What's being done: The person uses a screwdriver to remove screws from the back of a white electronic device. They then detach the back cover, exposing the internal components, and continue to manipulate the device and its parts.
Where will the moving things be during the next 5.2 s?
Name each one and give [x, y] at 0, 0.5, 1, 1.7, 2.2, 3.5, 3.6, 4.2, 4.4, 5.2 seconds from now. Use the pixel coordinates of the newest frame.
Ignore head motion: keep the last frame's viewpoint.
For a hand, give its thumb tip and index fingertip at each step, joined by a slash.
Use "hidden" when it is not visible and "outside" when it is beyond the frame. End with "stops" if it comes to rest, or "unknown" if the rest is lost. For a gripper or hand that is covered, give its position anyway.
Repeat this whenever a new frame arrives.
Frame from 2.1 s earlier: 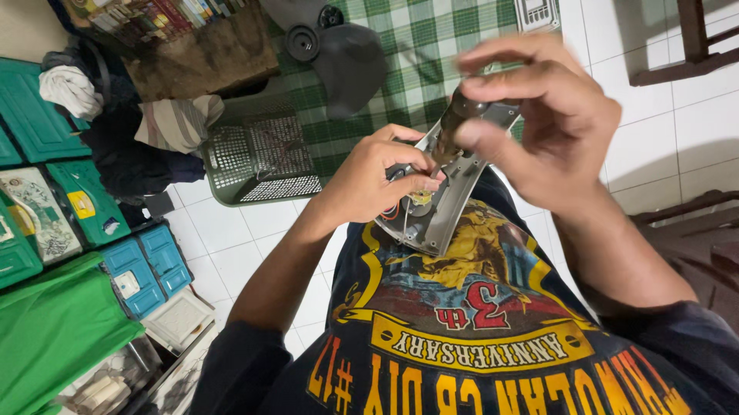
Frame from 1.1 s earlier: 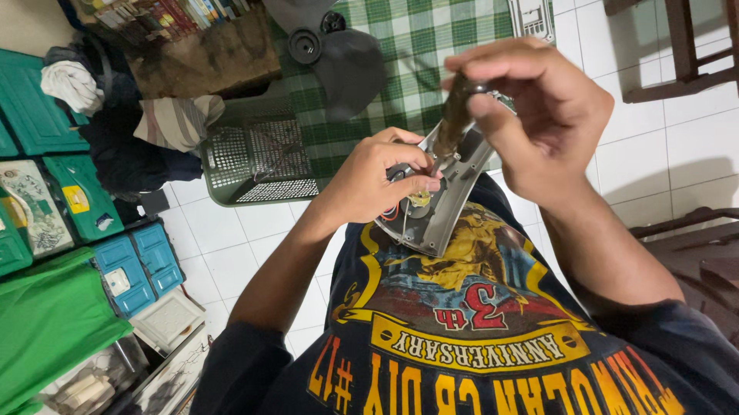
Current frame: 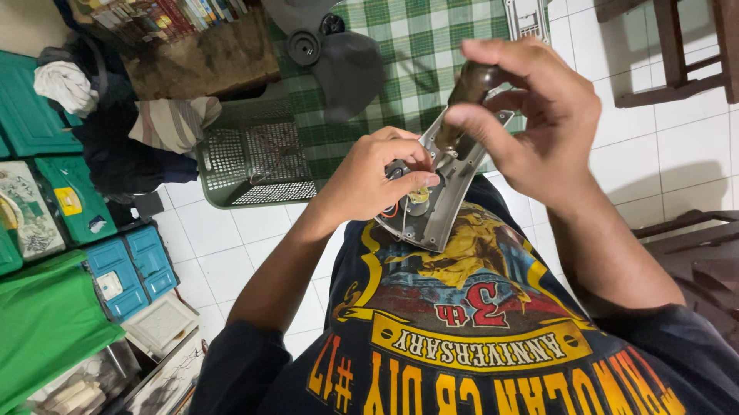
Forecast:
dark-handled screwdriver: [454, 127] [454, 124] [467, 122] [503, 121] [461, 166] [472, 146] [487, 126] [532, 66] [522, 81] [508, 73]
white plastic fan housing with exposed wiring: [445, 181] [446, 181] [445, 179] [447, 171] [447, 161] [449, 151] [449, 153] [448, 142] [445, 144] [443, 164]
left hand: [435, 183]/[427, 172] [419, 189]/[424, 177] [420, 193]/[424, 174] [428, 184]/[407, 172] [425, 164]/[397, 156] [427, 155]/[423, 133] [426, 152]/[423, 133] [431, 154]/[428, 129] [428, 157]/[427, 131] [426, 163]/[427, 133]
right hand: [458, 109]/[480, 45] [451, 130]/[463, 66] [473, 125]/[476, 41] [522, 68]/[516, 48] [440, 187]/[455, 180] [457, 145]/[452, 139] [460, 127]/[459, 124] [507, 83]/[503, 76] [497, 107]/[483, 92] [479, 105]/[481, 104]

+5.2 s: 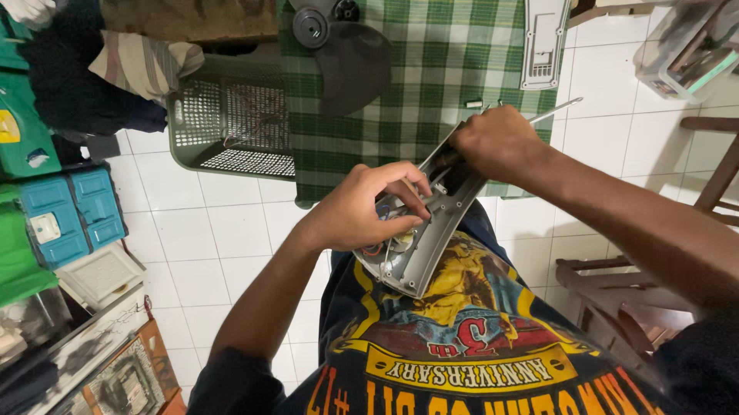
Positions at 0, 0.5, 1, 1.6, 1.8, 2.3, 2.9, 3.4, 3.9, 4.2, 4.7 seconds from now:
dark-handled screwdriver: [508, 129] [510, 127] [507, 127] [505, 157] [505, 180] [510, 198] [491, 206] [594, 67] [554, 26] [538, 1] [595, 38]
white plastic fan housing with exposed wiring: [430, 212] [431, 211] [433, 209] [419, 215] [420, 221] [418, 224] [418, 222] [425, 223] [439, 221] [443, 225] [436, 227]
left hand: [416, 223]/[422, 194] [419, 225]/[425, 196] [421, 223]/[428, 197] [431, 177]/[439, 166] [452, 176]/[453, 176] [452, 180]/[454, 179] [451, 175]/[456, 171] [429, 204]/[428, 159] [429, 205]/[424, 161] [436, 206]/[425, 163] [426, 210]/[429, 185]
right hand: [474, 152]/[476, 152] [469, 155]/[477, 154] [470, 156]/[480, 156] [466, 181]/[472, 161] [473, 186]/[471, 169] [463, 201]/[466, 180] [458, 183]/[463, 177] [575, 58]/[579, 60] [537, 23]/[546, 24] [524, 3]/[533, 8] outside/[595, 8]

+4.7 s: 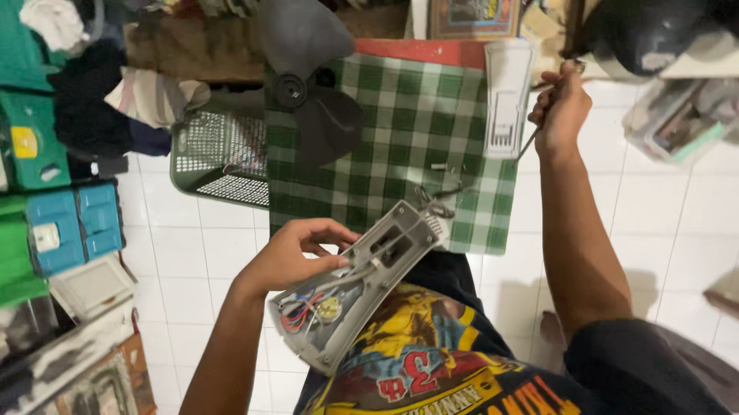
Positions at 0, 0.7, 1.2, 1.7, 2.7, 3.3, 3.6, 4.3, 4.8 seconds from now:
dark-handled screwdriver: [550, 110] [400, 273] [388, 279] [365, 291] [337, 330] [302, 316] [296, 324] [300, 332] [310, 327]
white plastic fan housing with exposed wiring: [357, 282] [358, 272] [357, 273] [355, 280] [357, 294] [361, 288] [369, 281] stops
left hand: [348, 265]/[358, 240] [317, 294]/[346, 281] [327, 298]/[337, 288] [328, 302]/[335, 293] [331, 304]/[338, 299] [330, 307]/[346, 292] [327, 306]/[341, 282] [328, 306]/[351, 273] [330, 303]/[344, 285]
right hand: [572, 68]/[551, 82] [485, 266]/[405, 285] [470, 269]/[393, 284] [419, 280]/[362, 295] [380, 315]/[349, 303] [283, 328]/[304, 286] [282, 332]/[300, 297] [294, 332]/[292, 302] [308, 329]/[294, 303]

